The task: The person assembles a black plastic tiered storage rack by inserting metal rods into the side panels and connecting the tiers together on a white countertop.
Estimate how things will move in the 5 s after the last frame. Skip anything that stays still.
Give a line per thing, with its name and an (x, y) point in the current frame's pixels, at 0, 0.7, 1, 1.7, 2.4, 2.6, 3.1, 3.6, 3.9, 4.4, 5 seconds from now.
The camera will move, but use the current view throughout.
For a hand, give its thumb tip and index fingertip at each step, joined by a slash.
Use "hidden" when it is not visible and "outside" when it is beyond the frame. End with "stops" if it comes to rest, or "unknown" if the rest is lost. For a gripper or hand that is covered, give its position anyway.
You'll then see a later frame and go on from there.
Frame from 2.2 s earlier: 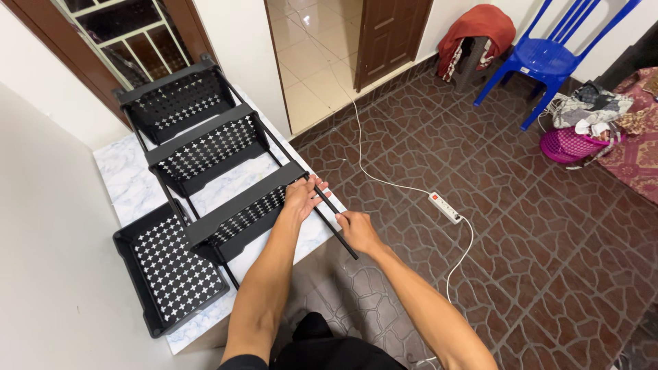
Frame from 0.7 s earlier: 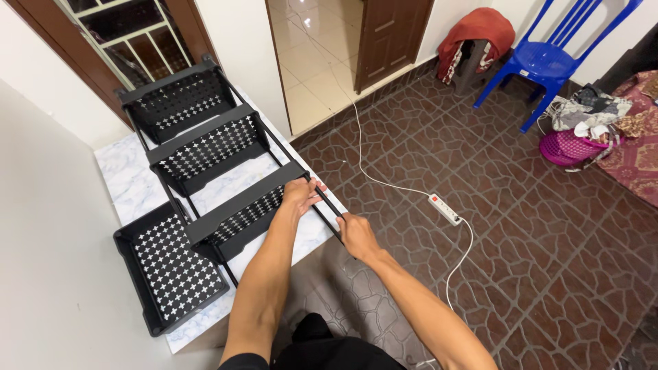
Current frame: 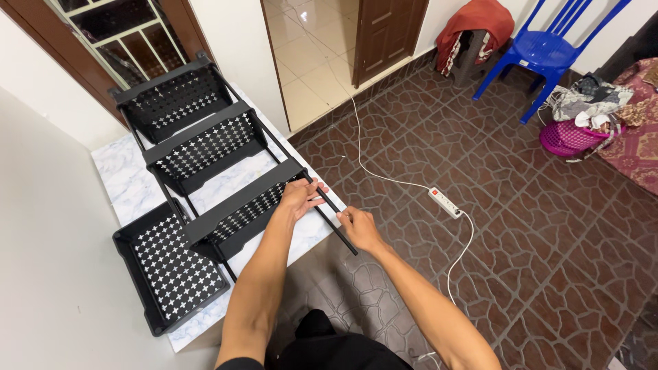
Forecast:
left hand: (316, 181)/(320, 182) (325, 190)/(326, 190) (322, 192)/(328, 190) (323, 195)/(329, 190) (325, 194)/(327, 190) (324, 194)/(327, 190) (325, 192)/(327, 191) stops
right hand: (338, 214)/(343, 217) (339, 215)/(342, 220) (339, 216)/(342, 218) (339, 217)/(344, 226) (330, 220)/(336, 206) stops

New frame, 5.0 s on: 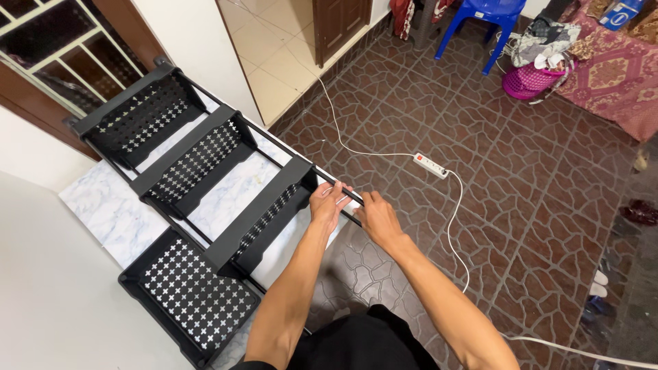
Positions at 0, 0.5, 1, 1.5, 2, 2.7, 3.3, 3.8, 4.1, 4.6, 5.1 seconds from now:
left hand: (338, 182)/(339, 182) (339, 181)/(340, 180) (344, 195)/(345, 185) (339, 192)/(348, 185) (342, 193)/(351, 188) (343, 193)/(352, 190) (341, 193)/(350, 191) (348, 195)/(341, 184) (342, 186)/(335, 181) (345, 185)/(345, 184) (345, 183)/(343, 184)
right hand: (359, 211)/(363, 201) (361, 206)/(364, 199) (361, 205)/(364, 202) (362, 210)/(364, 198) (363, 207)/(365, 202) (364, 205)/(367, 199) (364, 206)/(366, 202) (364, 206)/(367, 203) (365, 205)/(367, 204) (371, 209)/(375, 206) (377, 211)/(378, 205)

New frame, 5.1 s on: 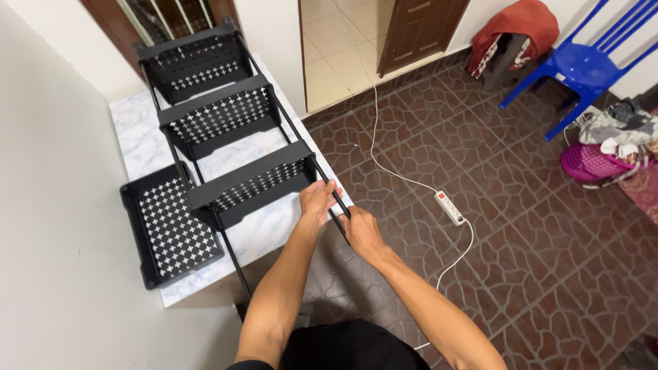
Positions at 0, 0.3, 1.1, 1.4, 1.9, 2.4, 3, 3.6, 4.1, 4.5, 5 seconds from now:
black metal rod: (337, 199) (339, 201) (340, 200) (339, 202) (342, 202) (335, 198) (330, 186) (332, 190) (331, 203) (316, 225) (269, 252)
left hand: (332, 182)/(332, 182) (328, 183)/(334, 181) (334, 183)/(332, 185) (331, 186)/(335, 186) (332, 186)/(336, 186) (339, 182)/(327, 186) (334, 183)/(337, 188) (341, 187)/(333, 196) (340, 226)/(335, 220) (315, 264)/(311, 260) (233, 300)/(241, 292)
right hand: (343, 216)/(347, 211) (345, 215)/(348, 220) (347, 216)/(352, 220) (348, 219)/(352, 228) (350, 216)/(350, 228) (332, 169)/(331, 176) (311, 161)/(309, 168) (313, 165)/(305, 153) (317, 169)/(310, 167) (314, 182)/(308, 180) (288, 198)/(284, 206)

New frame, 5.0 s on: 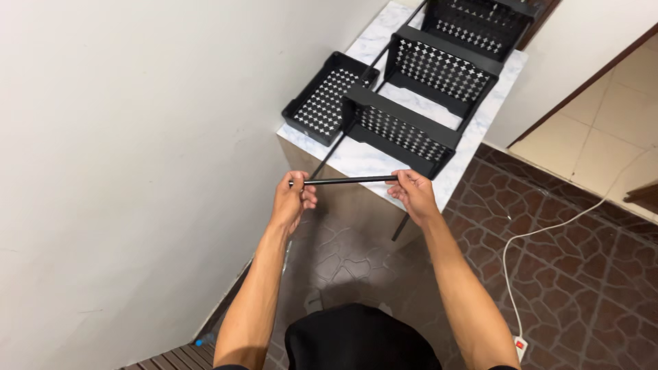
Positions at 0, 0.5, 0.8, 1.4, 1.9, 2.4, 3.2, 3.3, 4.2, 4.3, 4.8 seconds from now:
black metal rod: (347, 181) (304, 165) (298, 161) (308, 137) (311, 99) (319, 71) (326, 60) (325, 59) (318, 55) (313, 53) hidden
left hand: (299, 172)/(307, 175) (270, 137)/(272, 144) (289, 129)/(292, 120) (304, 163)/(309, 150) (311, 115)/(311, 106) (315, 87)/(314, 82) (318, 72)/(316, 69) (317, 73)/(315, 72) (309, 72)/(311, 68) (306, 73)/(309, 64) (314, 64)/(318, 59)
right hand: (402, 172)/(393, 173) (348, 197)/(344, 188) (309, 208)/(304, 202) (303, 183)/(300, 178) (310, 130)/(313, 126) (312, 99)/(315, 93) (318, 90)/(317, 81) (318, 89)/(319, 82) (323, 89)/(321, 79) (324, 89)/(323, 82) (326, 86)/(326, 83)

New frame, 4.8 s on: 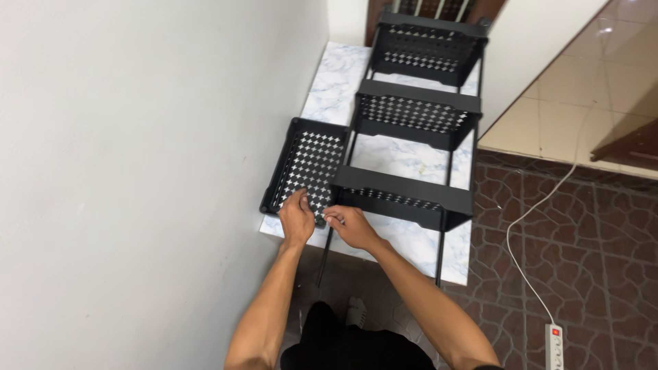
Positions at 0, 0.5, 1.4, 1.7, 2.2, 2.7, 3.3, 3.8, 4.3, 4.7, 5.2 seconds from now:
black three-tier storage rack: (415, 116) (415, 116) (415, 116) (415, 116) (412, 120) (407, 120) (426, 128) (449, 131) (427, 120) (418, 119) (409, 118)
left hand: (303, 197)/(304, 189) (377, 218)/(371, 197) (395, 222)/(377, 200) (404, 204)/(378, 188) (411, 219)/(387, 197) (452, 246)/(442, 226) (490, 236)/(478, 234) (480, 231)/(473, 238) (434, 211)/(419, 216) (420, 205)/(408, 210) (397, 198)/(385, 201)
right hand: (327, 219)/(324, 212) (446, 207)/(448, 199) (465, 213)/(460, 205) (484, 168)/(480, 158) (455, 142)/(470, 114) (459, 146)/(469, 123) (475, 151)/(480, 129) (491, 138)/(495, 115) (467, 116)/(461, 96) (445, 111)/(441, 89) (430, 104)/(427, 86)

